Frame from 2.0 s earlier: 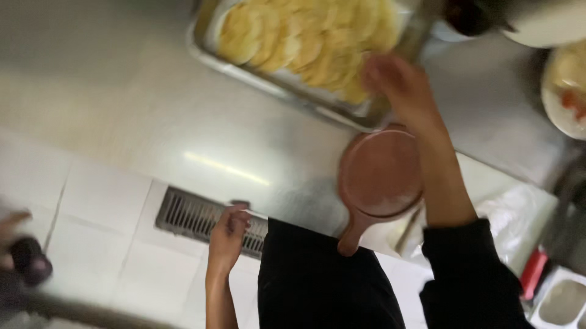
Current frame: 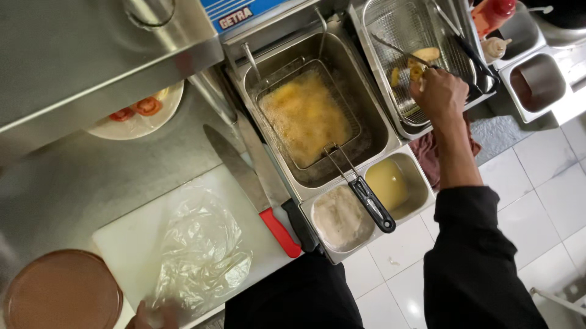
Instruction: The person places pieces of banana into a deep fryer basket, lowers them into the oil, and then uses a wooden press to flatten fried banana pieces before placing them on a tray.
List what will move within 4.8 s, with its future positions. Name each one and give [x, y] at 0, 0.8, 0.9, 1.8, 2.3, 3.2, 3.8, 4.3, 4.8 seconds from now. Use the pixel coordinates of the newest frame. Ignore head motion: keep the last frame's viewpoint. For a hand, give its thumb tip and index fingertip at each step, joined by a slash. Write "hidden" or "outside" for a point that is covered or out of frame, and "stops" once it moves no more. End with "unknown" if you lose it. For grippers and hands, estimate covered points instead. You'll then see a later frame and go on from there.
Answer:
clear plastic sheet: [201, 251] [181, 266] [177, 264] [193, 241] [198, 246] [203, 230] [209, 236] stops
short tapered fried banana piece: [423, 58] [211, 247] [204, 243] [211, 242] stops
long fried banana piece: [416, 73] hidden hidden hidden hidden [433, 101] [446, 97] [408, 105] [408, 105]
left hand: [172, 310]/[142, 306] [124, 297]/[151, 318] [121, 297]/[149, 319] [226, 297]/[210, 274] [188, 302]/[166, 286] [236, 239]/[213, 220] [211, 249]/[205, 232] [192, 259]/[181, 245] [185, 274]/[155, 260]
right hand: [414, 90]/[425, 87] [203, 261]/[209, 247] [195, 256]/[202, 242] [203, 204]/[180, 209] [235, 194]/[216, 195] [433, 106]/[433, 98] [458, 87]/[452, 93] [426, 90]/[426, 84] [328, 181]/[319, 169]

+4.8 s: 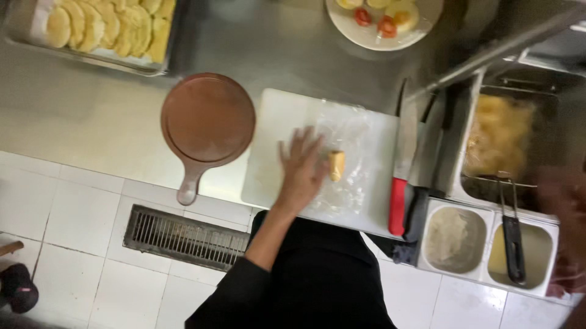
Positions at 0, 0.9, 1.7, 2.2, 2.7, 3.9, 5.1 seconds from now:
round brown wooden press with handle: [208, 119] [208, 131] [316, 147] [222, 121] [205, 128] [210, 121] [210, 121]
long fried banana piece: outside outside outside outside outside [366, 161] [339, 131]
left hand: [324, 171]/[321, 141] [192, 195]/[179, 181] [269, 189]/[257, 177] [219, 187]/[212, 191] [202, 195]/[192, 192] [359, 200]/[342, 149] [339, 172]/[343, 146]
right hand: [511, 196]/[515, 180] [363, 151]/[371, 131] [405, 152]/[420, 130] outside outside [362, 173]/[374, 156] [338, 143]/[340, 128]

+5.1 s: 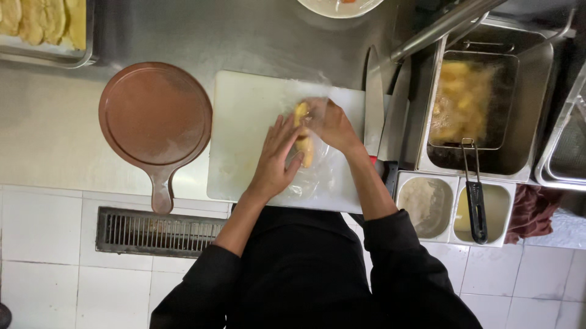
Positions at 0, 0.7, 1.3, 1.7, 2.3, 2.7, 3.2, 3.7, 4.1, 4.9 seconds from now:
clear plastic sheet: [307, 137] [313, 140] [309, 139] [300, 131] [271, 131] [268, 133] [276, 129] stops
long fried banana piece: [300, 114] [303, 118] [303, 118] [303, 118] [302, 115] [301, 131] stops
left hand: [304, 159]/[305, 131] [316, 160]/[309, 130] [315, 172]/[297, 126] [275, 148]/[269, 132] [241, 148]/[238, 131] [238, 146]/[219, 123] [259, 144]/[236, 116] [305, 152]/[305, 142] [302, 148]/[303, 141] [302, 151]/[303, 147]
right hand: [300, 127]/[301, 111] [352, 113]/[355, 94] [332, 137]/[331, 132] [285, 148]/[271, 133] [300, 128]/[308, 105] [295, 140]/[303, 119] [295, 140]/[306, 121] [300, 158]/[310, 117] [301, 153]/[307, 151] [305, 150]/[311, 144]

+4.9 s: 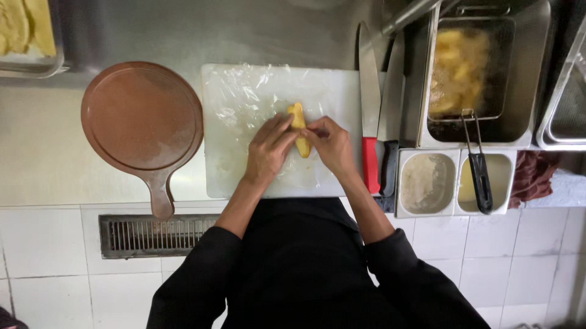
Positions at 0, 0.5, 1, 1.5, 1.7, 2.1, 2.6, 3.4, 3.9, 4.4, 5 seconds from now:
clear plastic sheet: [267, 121] [267, 121] [267, 121] [267, 121] [267, 121] [267, 121] [267, 121] [271, 123] [312, 129] [311, 129] [306, 130]
left hand: [300, 140]/[300, 135] [299, 142]/[299, 137] [303, 135]/[290, 138] [301, 136]/[288, 139] [303, 136]/[288, 139] [301, 139]/[290, 141] [291, 138]/[287, 136] [243, 163]/[211, 133] [312, 172]/[310, 136] [312, 158]/[317, 131] [171, 199]/[140, 189]
right hand: [302, 138]/[308, 131] [305, 137]/[313, 137] [305, 137]/[313, 137] [305, 136]/[315, 139] [305, 138]/[314, 142] [307, 139]/[314, 144] [308, 141]/[315, 145] [229, 145]/[237, 141] [335, 142]/[335, 140] [340, 138]/[347, 126] [299, 130]/[287, 120]

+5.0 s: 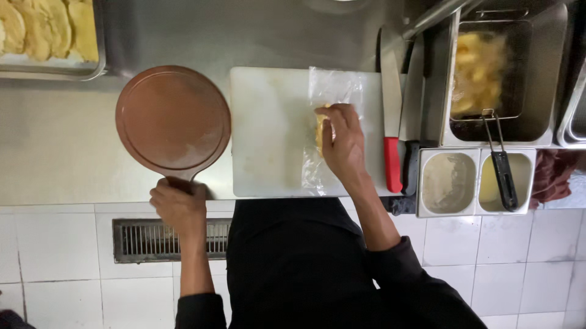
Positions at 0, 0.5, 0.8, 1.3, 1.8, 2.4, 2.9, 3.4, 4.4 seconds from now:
round brown wooden press with handle: [173, 120] [170, 129] [192, 120] [263, 114] [290, 103] [314, 126] [295, 118] [287, 127] [310, 126]
clear plastic sheet: [333, 126] [331, 131] [326, 123] [331, 117] [319, 172] stops
left hand: [196, 197]/[168, 186] [174, 208]/[167, 207] [187, 203]/[176, 197] [228, 182]/[214, 174] [247, 170]/[233, 159] [270, 178]/[263, 170] [257, 174]/[258, 169] [261, 171]/[260, 168] [300, 106]/[285, 85]
right hand: [328, 126]/[317, 116] [312, 147]/[348, 126] [297, 149]/[331, 127] [316, 156]/[327, 129] [352, 148]/[357, 129] [318, 98]/[331, 71] [306, 89]/[308, 69] [300, 93]/[304, 75] [314, 90]/[323, 71]

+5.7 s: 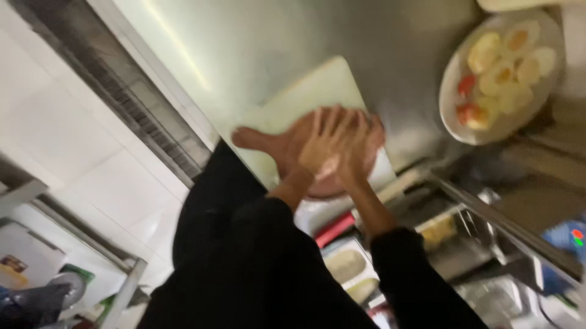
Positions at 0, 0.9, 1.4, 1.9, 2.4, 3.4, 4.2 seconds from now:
round brown wooden press with handle: [328, 153] [326, 147] [330, 159] [326, 155] [332, 161] [241, 2] [287, 47]
short tapered fried banana piece: hidden hidden hidden hidden hidden [330, 194] [327, 175]
long fried banana piece: hidden hidden hidden hidden hidden [353, 181] [349, 165]
left hand: [356, 150]/[359, 131] [351, 141]/[354, 121] [357, 149]/[358, 136] [342, 141]/[352, 125] [256, 148]/[277, 133] [167, 62]/[158, 26] [229, 116]/[215, 88]
right hand: [359, 130]/[363, 118] [347, 119]/[357, 106] [336, 143]/[355, 125] [351, 126]/[356, 108] [336, 192]/[351, 195] [219, 165]/[236, 150] [325, 175]/[338, 185]

